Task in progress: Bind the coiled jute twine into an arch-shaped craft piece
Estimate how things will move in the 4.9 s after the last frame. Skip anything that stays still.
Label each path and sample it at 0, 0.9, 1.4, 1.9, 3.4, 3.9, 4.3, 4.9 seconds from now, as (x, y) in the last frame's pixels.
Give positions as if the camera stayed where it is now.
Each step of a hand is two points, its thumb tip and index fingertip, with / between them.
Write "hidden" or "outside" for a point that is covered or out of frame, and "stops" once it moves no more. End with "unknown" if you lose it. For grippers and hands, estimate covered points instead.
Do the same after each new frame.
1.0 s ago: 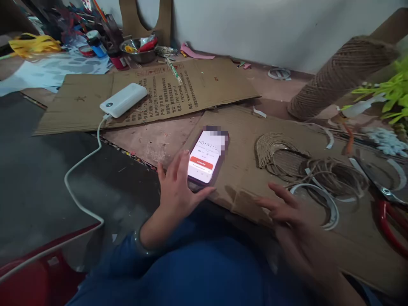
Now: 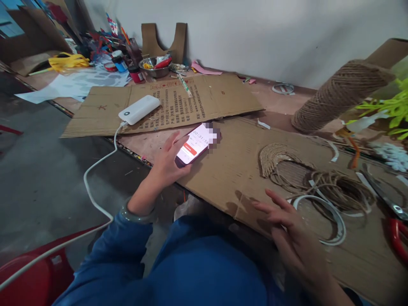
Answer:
smartphone with lit screen: (195, 144) (186, 129) stops
thin white tape roll: (317, 219) (317, 219) (317, 219) (317, 219) (310, 126) (231, 141) stops
loose coil of jute twine: (340, 191) (340, 191) (340, 191) (340, 191) (340, 191) (340, 191) (340, 191) (328, 190)
left hand: (188, 164)/(189, 138) (184, 148)/(176, 122) (256, 198)/(260, 167) (334, 184)/(324, 175) (287, 110)/(284, 109) (314, 158)/(321, 148) (320, 161)/(329, 155) (310, 173)/(312, 170)

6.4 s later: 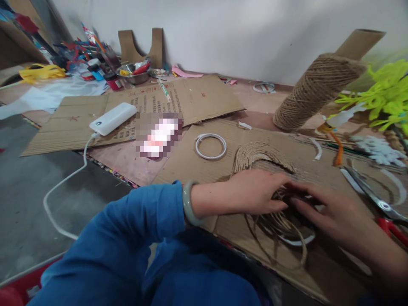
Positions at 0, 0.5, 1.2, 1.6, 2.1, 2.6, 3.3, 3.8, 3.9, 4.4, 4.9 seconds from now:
arch-shaped jute twine piece: (256, 152) (256, 152) (278, 151) (289, 148) (290, 160) (288, 163) (275, 169) (269, 182) (269, 183) stops
loose coil of jute twine: (280, 219) (289, 224) stops
left hand: (286, 202)/(290, 187) (275, 182)/(276, 179) (265, 148)/(264, 136) (284, 156)/(282, 158) (291, 170)/(291, 168) (291, 175)/(286, 173) (284, 179)/(287, 161) (283, 191)/(296, 174) (284, 191)/(298, 176) (292, 195)/(305, 180) (290, 196)/(304, 181)
right hand: (294, 197)/(284, 191) (315, 176)/(307, 171) (306, 165)/(310, 152) unknown

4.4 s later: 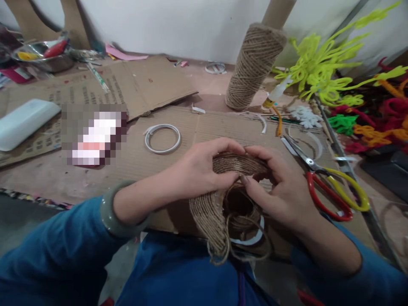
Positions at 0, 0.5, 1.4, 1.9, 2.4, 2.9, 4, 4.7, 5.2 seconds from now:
arch-shaped jute twine piece: (224, 167) (225, 166) (224, 167) (223, 163) (225, 162) (224, 160) (225, 161) (225, 161) (225, 158)
left hand: (235, 174)/(245, 157) (234, 175)/(244, 157) (236, 172)/(245, 156) (231, 167)/(244, 153) (234, 167)/(241, 151) (235, 164)/(238, 147) (238, 170)/(238, 149) (238, 170)/(238, 149) (235, 166)/(239, 145)
right hand: (242, 177)/(240, 151) (245, 172)/(241, 149) (244, 171)/(242, 154) (246, 170)/(242, 153) (250, 164)/(245, 149) (239, 169)/(238, 178) (249, 164)/(243, 182) (243, 166)/(248, 142) (257, 157)/(257, 142)

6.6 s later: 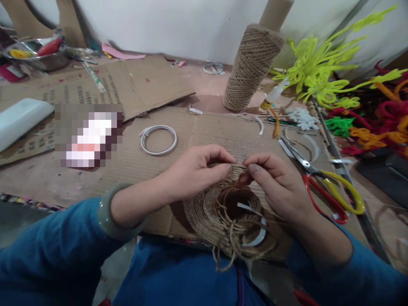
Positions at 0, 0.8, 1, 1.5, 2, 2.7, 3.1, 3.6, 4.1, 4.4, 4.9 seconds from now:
arch-shaped jute twine piece: (207, 196) (206, 205) (206, 206) (199, 211) (200, 211) (201, 215) (204, 216) (205, 215) (214, 182) (230, 150) (233, 153)
left hand: (234, 169)/(237, 167) (232, 172)/(241, 175) (235, 171)/(239, 169) (234, 176)/(230, 186) (239, 177)/(230, 182) (240, 172)/(229, 178) (239, 171)/(228, 176) (240, 171)/(230, 179) (242, 150)/(234, 161) (245, 160)/(239, 160) (245, 169)/(242, 165)
right hand: (248, 164)/(244, 166) (239, 169)/(242, 170) (238, 172)/(244, 170) (233, 177)/(238, 173) (238, 170)/(241, 188) (246, 173)/(235, 175) (246, 166)/(236, 163) (240, 166)/(233, 169) (252, 153)/(256, 169) (279, 136)/(273, 152) (248, 158)/(247, 178)

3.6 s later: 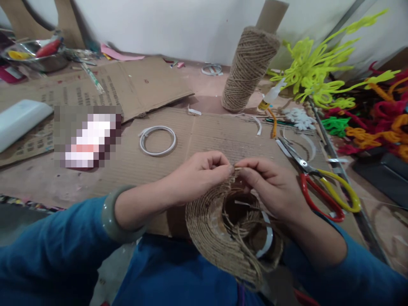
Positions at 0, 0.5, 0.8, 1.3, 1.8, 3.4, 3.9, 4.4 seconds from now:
arch-shaped jute twine piece: (204, 214) (213, 182) (229, 150) (231, 153) (230, 156) (225, 158) (234, 137) (236, 121)
left hand: (238, 171)/(229, 178) (240, 149)/(233, 161) (243, 160)/(237, 160) (243, 168)/(240, 165) (243, 176)/(243, 165) (227, 147)/(215, 156) (226, 150)/(222, 153) (223, 145)/(219, 148)
right hand: (239, 165)/(232, 169) (250, 152)/(254, 168) (276, 136)/(270, 152) (246, 158)/(246, 177) (241, 159)/(242, 176) (247, 161)/(245, 165) (261, 145)/(263, 146) (275, 147)/(273, 136)

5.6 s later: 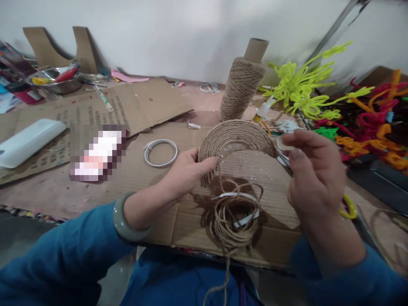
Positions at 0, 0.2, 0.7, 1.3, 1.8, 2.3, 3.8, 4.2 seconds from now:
arch-shaped jute twine piece: (236, 134) (235, 137) (231, 147) (230, 151) (229, 153) (230, 154) (233, 152) (231, 155)
long white paper strip: hidden hidden hidden hidden hidden hidden (387, 214) outside
left hand: (222, 160)/(219, 161) (223, 163)/(219, 164) (210, 158)/(211, 151) (215, 172)/(223, 167) (211, 174)/(218, 172) (213, 171)/(218, 172) (220, 171)/(228, 168) (219, 168)/(226, 166)
right hand: (291, 153)/(291, 132) (266, 149)/(262, 141) (253, 157)/(250, 150) (250, 161)/(244, 156) (248, 167)/(241, 165) (272, 159)/(263, 157) (333, 109)/(332, 106) (298, 135)/(296, 134)

